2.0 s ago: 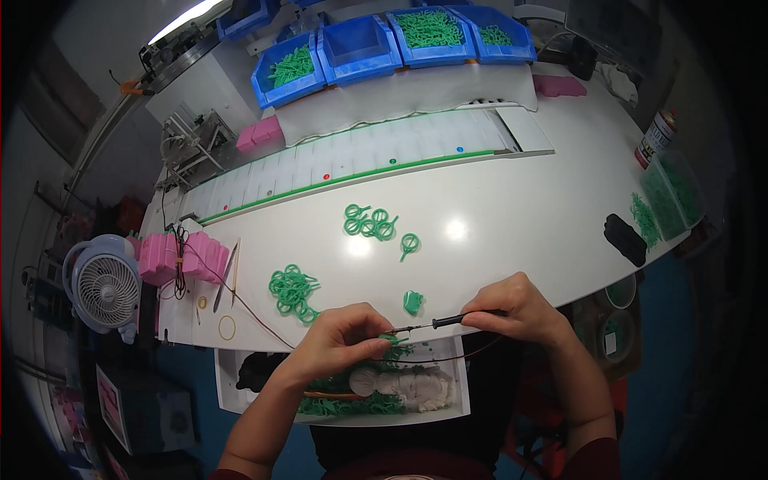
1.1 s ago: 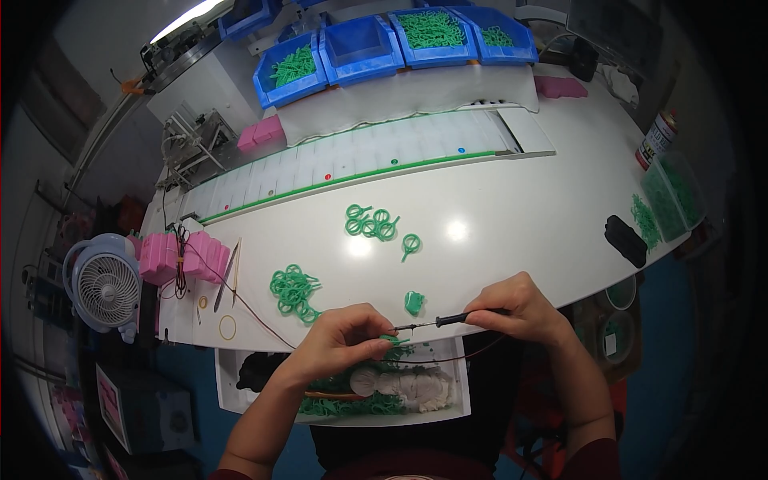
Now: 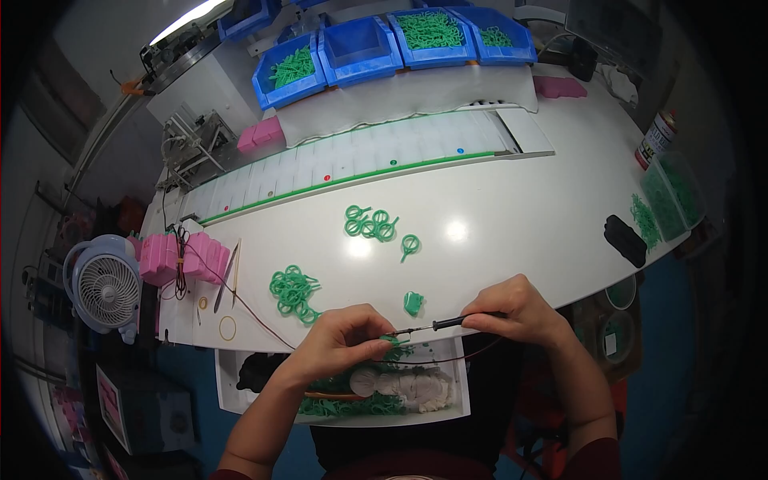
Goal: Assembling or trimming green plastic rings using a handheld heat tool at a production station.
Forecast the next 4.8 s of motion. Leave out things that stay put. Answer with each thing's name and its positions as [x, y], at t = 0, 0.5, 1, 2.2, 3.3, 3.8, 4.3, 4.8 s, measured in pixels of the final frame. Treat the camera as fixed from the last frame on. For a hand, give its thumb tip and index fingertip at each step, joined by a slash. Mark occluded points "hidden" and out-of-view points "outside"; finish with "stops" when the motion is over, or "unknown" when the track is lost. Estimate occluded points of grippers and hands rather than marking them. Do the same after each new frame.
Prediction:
black corded heat tool: [448, 323] [450, 321] [468, 300] [474, 292] stops
green plastic ring with stem: [389, 342] [390, 342] [391, 342] [377, 322] [370, 314] [337, 292] stops
left hand: [388, 345]/[390, 337] [388, 345]/[390, 337] [387, 346]/[392, 335] [372, 329]/[377, 317] [369, 326]/[368, 316] [351, 305]/[339, 303] stops
right hand: [467, 325]/[467, 319] [469, 323]/[469, 319] [485, 301]/[476, 306] [488, 294]/[479, 302] stops

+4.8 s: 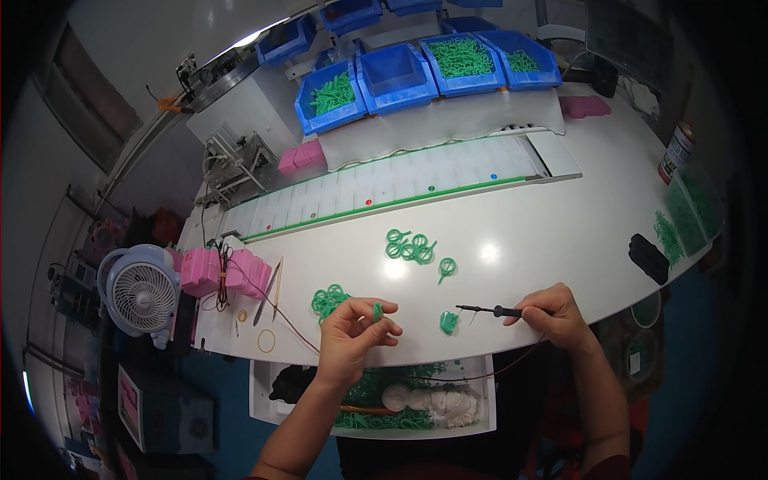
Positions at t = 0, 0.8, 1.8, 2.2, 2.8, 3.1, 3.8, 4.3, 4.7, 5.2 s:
black corded heat tool: [508, 312] [507, 312] [507, 308] [534, 281] [535, 268] [485, 251] [468, 261] [460, 270] [488, 262] [492, 272]
green plastic ring with stem: [448, 268] [448, 268] [448, 268] [448, 268] [454, 265] [437, 289] [432, 303] [431, 319] [420, 317] [417, 319]
left hand: [387, 322]/[375, 320] [383, 321]/[378, 315] [373, 421]/[368, 411] [412, 336]/[406, 333] [450, 272]/[441, 274] [422, 288]/[430, 292] [417, 302]/[428, 308] [416, 309]/[430, 302] [407, 311]/[422, 305] [406, 314]/[419, 304]
right hand: [520, 314]/[509, 320] [520, 314]/[511, 321] [522, 310]/[510, 319] [548, 289]/[524, 304] [548, 282]/[529, 299] [458, 319]/[481, 304] [447, 317]/[469, 308] [446, 323]/[471, 312] [474, 306]/[493, 307] [481, 310]/[500, 314]

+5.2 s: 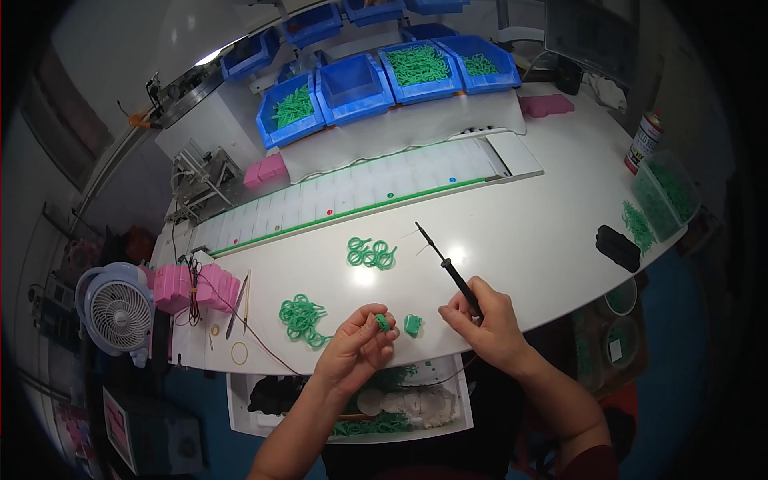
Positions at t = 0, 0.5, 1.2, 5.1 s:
black corded heat tool: [452, 272] [451, 280] [451, 308] [453, 322]
left hand: [370, 319]/[382, 309] [369, 319]/[380, 310] [378, 330]/[384, 317] [389, 330]/[393, 318]
right hand: [444, 311]/[464, 313] [446, 313]/[465, 316] [466, 313]/[474, 320] [466, 326]/[477, 322]

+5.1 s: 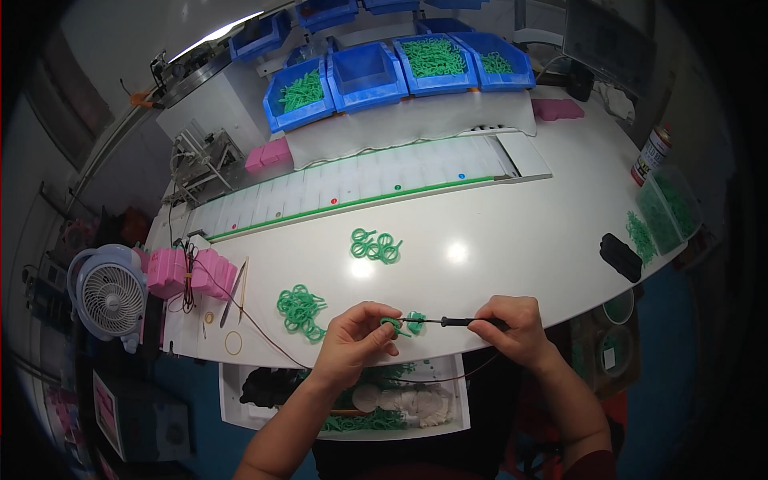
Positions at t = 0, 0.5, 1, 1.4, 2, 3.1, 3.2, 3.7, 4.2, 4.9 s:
black corded heat tool: [456, 322] [462, 317] [469, 310] [475, 308] [481, 297] [422, 277] [421, 277] [414, 280] [415, 281] [426, 273]
green plastic ring with stem: [391, 326] [391, 326] [391, 326] [340, 314] hidden hidden hidden hidden hidden hidden
green plastic ring with stem: [359, 250] [359, 250] [359, 250] [359, 250] [359, 250] [414, 330] [413, 330] [412, 332] [411, 332] [406, 321]
left hand: [391, 327]/[396, 314] [392, 327]/[397, 315] [391, 327]/[397, 315] [342, 317]/[345, 303] [348, 265]/[345, 253] [395, 323]/[410, 328] [396, 324]/[412, 325] [399, 332]/[414, 320] [401, 333]/[415, 319] [396, 321]/[409, 313]
right hand: [470, 326]/[481, 322] [477, 321]/[485, 319] [482, 315]/[488, 316] [485, 312]/[492, 315] [494, 303]/[495, 312] [423, 317]/[421, 309] [421, 316]/[421, 311] [418, 318]/[417, 315] [417, 319]/[418, 316] [437, 301]/[431, 305]

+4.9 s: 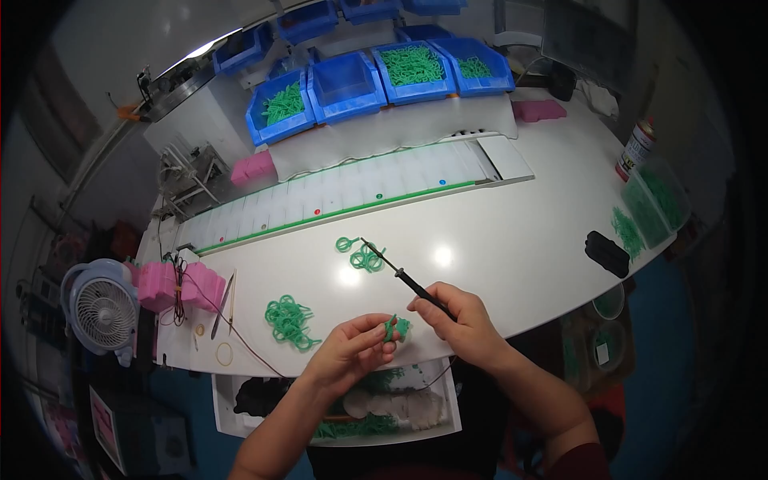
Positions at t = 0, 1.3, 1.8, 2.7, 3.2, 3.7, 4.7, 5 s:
black corded heat tool: [408, 281] [429, 321] [430, 320] [432, 319] [434, 316] [435, 315] [385, 290] [383, 291]
green plastic ring with stem: [390, 329] [370, 318] [369, 319] [370, 319] [369, 321] [368, 324] [378, 328] [377, 329]
left hand: [380, 329]/[394, 321] [362, 318]/[373, 309] [363, 318]/[373, 309] [363, 318]/[372, 309] [362, 318]/[375, 309] [358, 319]/[373, 312] [370, 333]/[385, 316] [370, 334]/[385, 317]
right hand: [420, 308]/[415, 312] [447, 330]/[451, 323] unknown

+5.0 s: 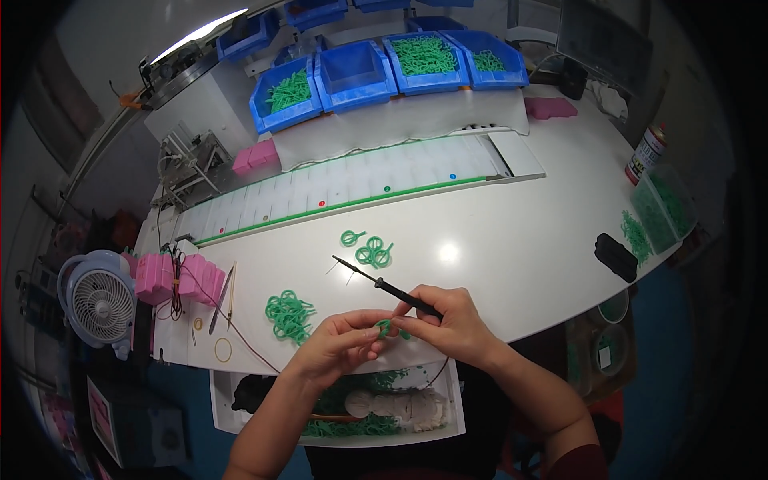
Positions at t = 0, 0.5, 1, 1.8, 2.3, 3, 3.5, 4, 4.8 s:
black corded heat tool: [390, 288] [393, 291] [395, 294] [397, 292] [402, 288] [407, 285] [405, 287] [403, 290] [433, 309]
green plastic ring with stem: [384, 328] [382, 321] [383, 319] [383, 321] [383, 320] [381, 323] [383, 325] [386, 329] [364, 310]
left hand: [375, 332]/[391, 315] [371, 322]/[390, 313] [372, 318]/[393, 311] [372, 320]/[391, 310] [371, 323]/[386, 312] [375, 330]/[384, 313] [378, 337]/[386, 316] [374, 325]/[389, 316] [354, 310]/[363, 302]

